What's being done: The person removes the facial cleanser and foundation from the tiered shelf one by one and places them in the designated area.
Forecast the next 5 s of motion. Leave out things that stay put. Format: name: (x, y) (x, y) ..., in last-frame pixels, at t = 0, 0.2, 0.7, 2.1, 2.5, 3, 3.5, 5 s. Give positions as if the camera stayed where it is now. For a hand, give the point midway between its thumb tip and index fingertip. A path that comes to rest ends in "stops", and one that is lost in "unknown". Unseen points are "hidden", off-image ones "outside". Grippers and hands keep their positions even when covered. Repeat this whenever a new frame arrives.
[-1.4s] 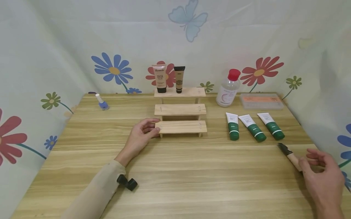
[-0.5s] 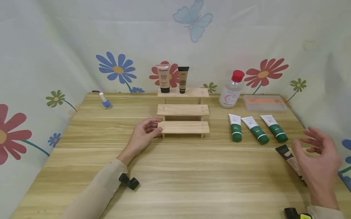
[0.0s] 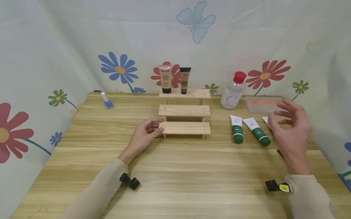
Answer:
tan foundation tube with black cap: (185, 80) (185, 80) (185, 80) (185, 80) (185, 80) (194, 75) (215, 70) (272, 105)
right hand: (270, 107) (255, 98) (221, 82) (182, 81) (181, 81) (191, 76) (210, 72) (267, 106)

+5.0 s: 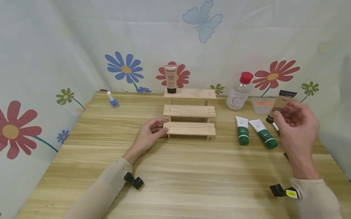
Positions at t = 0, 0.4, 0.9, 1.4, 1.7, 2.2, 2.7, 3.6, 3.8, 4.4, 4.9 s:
tan foundation tube with black cap: (280, 106) (285, 124) (286, 147) (285, 160) (282, 162) (278, 163) stops
right hand: (274, 107) (277, 125) (278, 145) (278, 155) (277, 157) (276, 157) (276, 154) (259, 109) (246, 99) (209, 80) (189, 77)

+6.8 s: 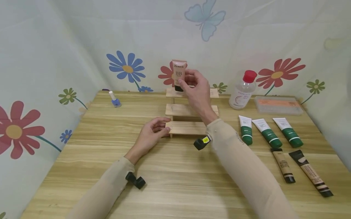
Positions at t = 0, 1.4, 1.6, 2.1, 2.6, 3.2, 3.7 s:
pink BB cream tube: (179, 75) (240, 76) (253, 80) (269, 105) (271, 129) (264, 150) (256, 156)
right hand: (177, 77) (236, 77) (248, 82) (264, 105) (265, 128) (260, 146) (252, 152)

